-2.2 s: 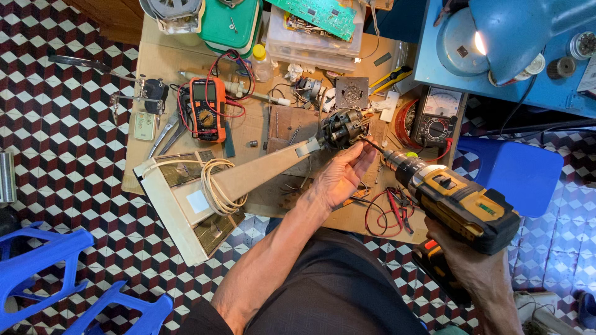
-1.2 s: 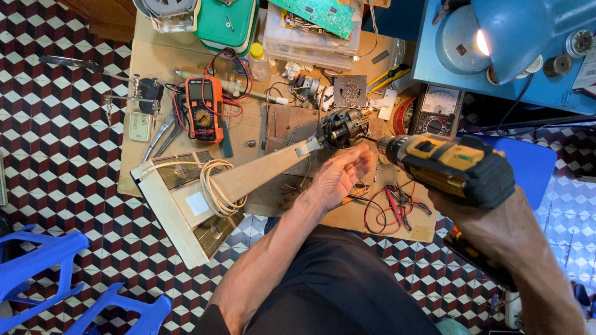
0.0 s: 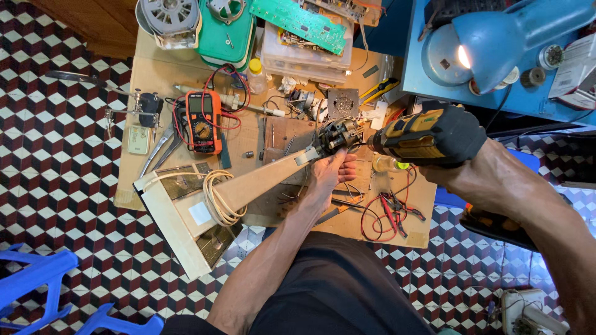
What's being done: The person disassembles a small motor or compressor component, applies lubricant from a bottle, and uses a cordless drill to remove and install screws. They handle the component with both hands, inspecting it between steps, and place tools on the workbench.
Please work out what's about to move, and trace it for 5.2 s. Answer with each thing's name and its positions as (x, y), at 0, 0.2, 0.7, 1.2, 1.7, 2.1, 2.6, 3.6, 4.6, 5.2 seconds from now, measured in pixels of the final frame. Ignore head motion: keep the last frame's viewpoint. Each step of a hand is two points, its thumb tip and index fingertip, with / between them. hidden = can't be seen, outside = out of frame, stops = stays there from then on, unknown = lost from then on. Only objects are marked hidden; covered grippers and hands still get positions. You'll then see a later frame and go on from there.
yellow and black cordless drill: (430, 140) (429, 141) (435, 141) (427, 146) (456, 211) (459, 275) (461, 274) (425, 262) (426, 248) (430, 232)
left hand: (342, 151)/(353, 159) (344, 151)/(354, 159) (349, 148)/(356, 156) (350, 149)/(360, 157) (348, 161)/(356, 162) (353, 177)/(354, 181) (352, 178)/(354, 171) (346, 169)/(352, 170) (348, 160)/(357, 160) (348, 159)/(357, 158)
right hand: (429, 171)/(430, 163) (421, 169)/(421, 153) (414, 169)/(417, 150) (408, 175)/(408, 153) (431, 236)/(442, 201) (425, 287)/(432, 275) (424, 284)/(427, 267) (397, 275)/(408, 258) (409, 276)/(406, 258) (406, 253)/(406, 237)

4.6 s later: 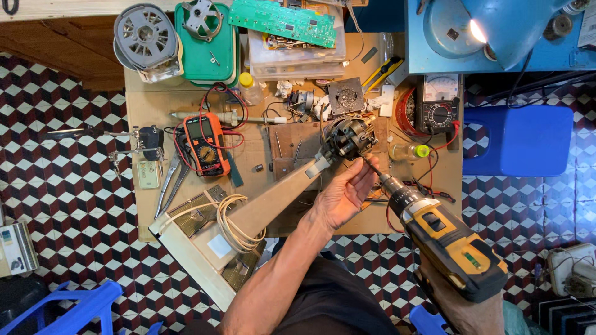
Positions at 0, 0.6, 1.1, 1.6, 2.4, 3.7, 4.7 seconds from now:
yellow and black cordless drill: (452, 244) (455, 230) (443, 165) (425, 173) (423, 168) (424, 163) (455, 227)
beige fan stand with exposed motor: (270, 203) (270, 203) (270, 203) (266, 197) (262, 196) (253, 205) (246, 196)
left hand: (356, 161)/(366, 159) (356, 159)/(366, 156) (348, 169)/(350, 160) (357, 154)/(335, 123) (354, 155)/(336, 125) (352, 155)/(337, 127) (282, 152)/(279, 138)
right hand: (437, 274)/(432, 257) (432, 255)/(429, 238) (428, 197)/(419, 167) (420, 207)/(418, 189) (408, 198)/(414, 176) (406, 190)/(416, 164) (434, 240)/(443, 220)

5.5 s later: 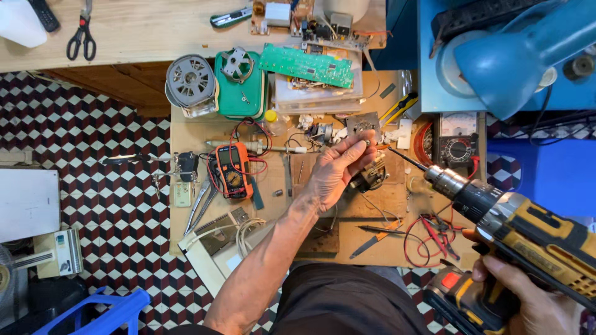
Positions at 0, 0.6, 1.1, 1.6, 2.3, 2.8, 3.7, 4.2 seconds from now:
yellow and black cordless drill: (526, 244) (528, 196) (531, 190) (531, 189) (524, 192) (531, 195) (531, 198) (502, 191)
small metal part: (369, 142) (399, 128) (403, 129) (401, 131) (399, 132) (400, 125) (400, 126) (406, 131)
left hand: (360, 147)/(370, 135) (398, 138)/(395, 122) (401, 136)/(398, 123) unknown
right hand: (496, 264)/(505, 237) (503, 205)/(495, 180) (506, 199)/(498, 176) (506, 200)/(495, 177) (500, 204)/(491, 180) (505, 204)/(496, 179) (507, 205)/(497, 181) (512, 202)/(481, 192)

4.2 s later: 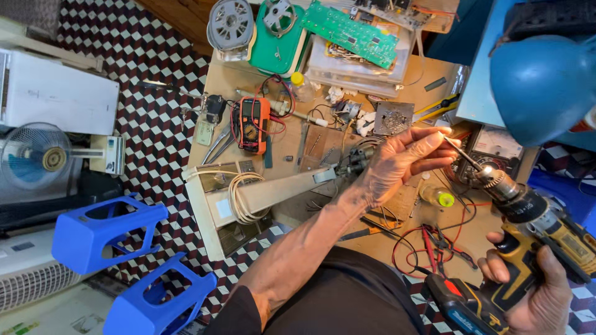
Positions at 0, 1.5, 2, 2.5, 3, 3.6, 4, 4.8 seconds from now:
yellow and black cordless drill: (540, 237) (527, 311) (512, 332) (502, 329) outside outside outside (420, 238)
small metal part: (444, 136) (428, 178) (421, 202) (387, 212) (388, 221) (375, 237) (397, 225) (389, 203)
left hand: (431, 139)/(444, 134) (417, 173)/(432, 175) (410, 197)/(421, 197) (377, 210)/(384, 206) (380, 217)/(386, 216) (373, 232)/(368, 233) (393, 219)/(389, 220) (383, 199)/(390, 207)
right hand: (546, 252)/(515, 230) (502, 308)/(486, 288) (484, 326)/(480, 306) (476, 332)/(465, 307) outside/(459, 314) outside/(432, 322) outside/(457, 315) (413, 237)/(408, 238)

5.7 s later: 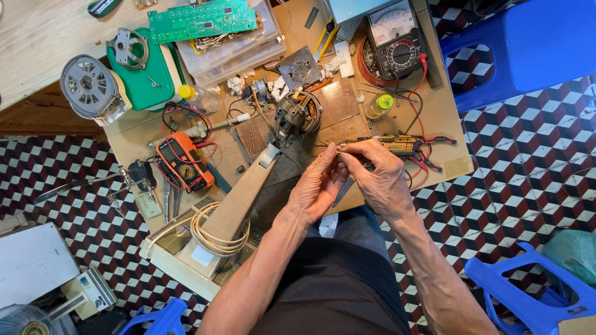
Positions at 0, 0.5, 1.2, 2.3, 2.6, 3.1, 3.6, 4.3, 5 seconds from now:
small metal part: (338, 148) (320, 160) (294, 162) (295, 157) (313, 152) (316, 141) (322, 133) (324, 134) (328, 158)
thin metal needle file: (347, 166) (347, 166) hidden (334, 162) (340, 159) (336, 157) (339, 151) (348, 157) (354, 188)
left hand: (328, 149)/(334, 151) (310, 161)/(317, 158) (283, 167)/(294, 156) (284, 164)/(291, 150) (299, 157)/(310, 144) (303, 146)/(312, 135) (310, 139)/(318, 129) (314, 142)/(320, 132) (324, 160)/(325, 156)
right hand: (344, 155)/(345, 147) (354, 167)/(355, 160) (332, 180)/(329, 172) (329, 171)/(326, 156) (330, 167)/(322, 143) (328, 158)/(319, 136) (334, 150)/(326, 128) (341, 145)/(327, 132) (336, 163)/(329, 153)

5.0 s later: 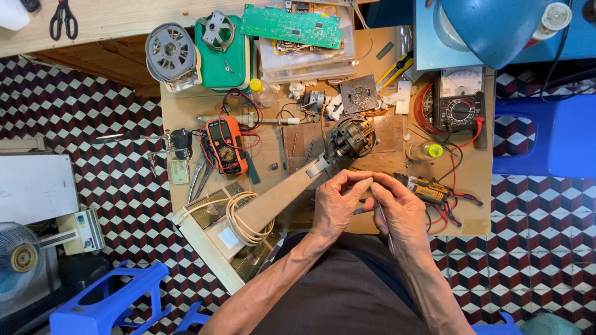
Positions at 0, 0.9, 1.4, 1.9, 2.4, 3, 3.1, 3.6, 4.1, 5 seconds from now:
thin metal needle file: (383, 214) (383, 189) (384, 192) (383, 193) (384, 196) (394, 207) stops
left hand: (368, 182)/(369, 177) (367, 181)/(367, 158) (369, 183)/(367, 158) (369, 184)/(366, 157) (364, 181)/(376, 173) (365, 186)/(377, 180) (365, 186)/(378, 180) (366, 184)/(382, 180) stops
right hand: (379, 187)/(372, 175) (387, 189)/(376, 174) (385, 189)/(376, 177) (386, 190)/(376, 178) (388, 194)/(377, 181) (393, 196)/(380, 187) (393, 196)/(381, 185) (394, 198)/(383, 188) (396, 198)/(384, 192) (396, 202)/(384, 187)

